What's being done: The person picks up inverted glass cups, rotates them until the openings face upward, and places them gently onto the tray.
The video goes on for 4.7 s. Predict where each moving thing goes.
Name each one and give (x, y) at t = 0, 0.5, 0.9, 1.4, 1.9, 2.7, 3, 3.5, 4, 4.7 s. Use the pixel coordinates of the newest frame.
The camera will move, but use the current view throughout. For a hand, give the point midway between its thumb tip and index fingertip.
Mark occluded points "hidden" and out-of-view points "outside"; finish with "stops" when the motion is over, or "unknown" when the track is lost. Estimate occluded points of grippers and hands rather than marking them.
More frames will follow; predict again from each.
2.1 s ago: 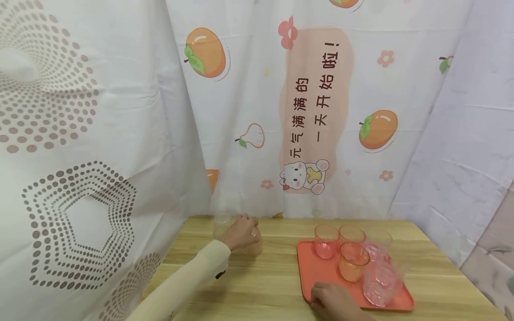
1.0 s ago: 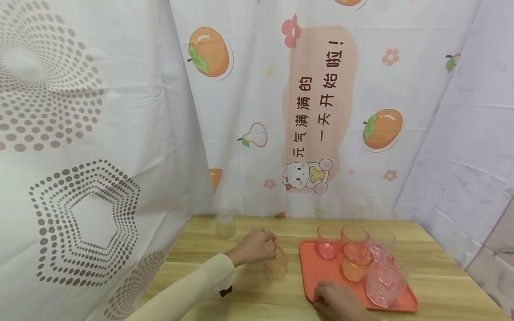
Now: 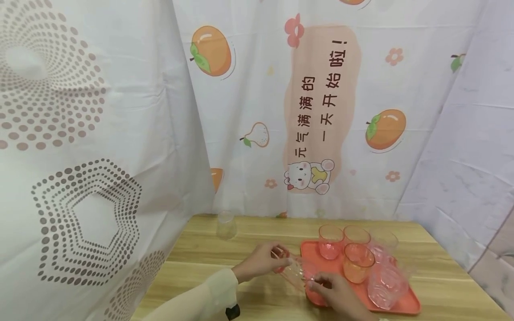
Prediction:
pink glass cup: (293, 270) (300, 268) (305, 271) (311, 261) (316, 256) (319, 257) (319, 257) (317, 256) stops
left hand: (288, 260) (287, 265) (289, 274) (292, 286) (301, 294) (303, 294) (304, 295) stops
right hand: (308, 288) (314, 277) (316, 276) (323, 272) (325, 269) (325, 268) (324, 266) (320, 264) stops

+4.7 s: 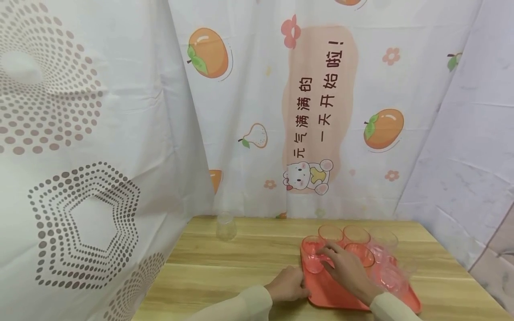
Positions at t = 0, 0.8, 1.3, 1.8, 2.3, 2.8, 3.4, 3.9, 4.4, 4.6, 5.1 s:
left hand: (305, 299) (303, 298) (305, 298) (304, 298) (297, 295) (271, 252) (245, 222) (227, 215) (228, 216) stops
right hand: (318, 263) (320, 286) (318, 302) (316, 312) stops

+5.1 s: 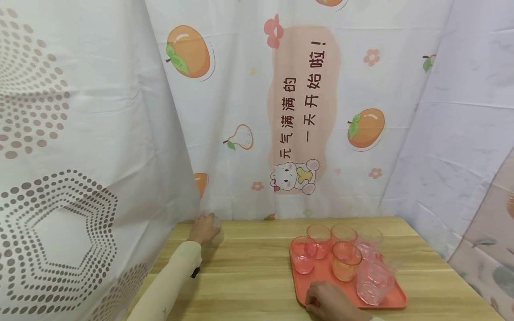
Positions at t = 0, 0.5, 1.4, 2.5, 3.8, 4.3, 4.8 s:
clear glass cup: (213, 234) (211, 234) (218, 245) (241, 258) (262, 281) (270, 287) (277, 288)
left hand: (213, 224) (211, 229) (220, 238) (243, 249) (266, 272) (272, 279) (276, 284)

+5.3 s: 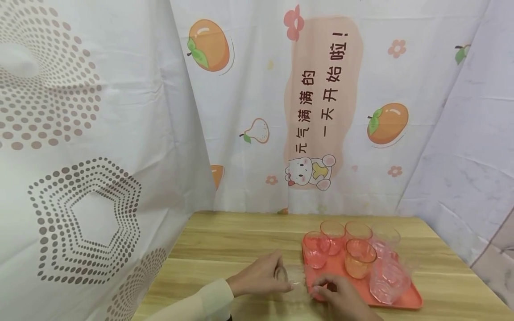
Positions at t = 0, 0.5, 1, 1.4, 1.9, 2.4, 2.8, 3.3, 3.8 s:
clear glass cup: (293, 279) (300, 275) (308, 277) (323, 273) (330, 272) (337, 273) stops
left hand: (286, 283) (289, 283) (288, 288) (294, 293) (300, 294) (303, 294) stops
right hand: (313, 293) (315, 289) (324, 288) (334, 285) (341, 285) (346, 286) (346, 287) (342, 287) (341, 287)

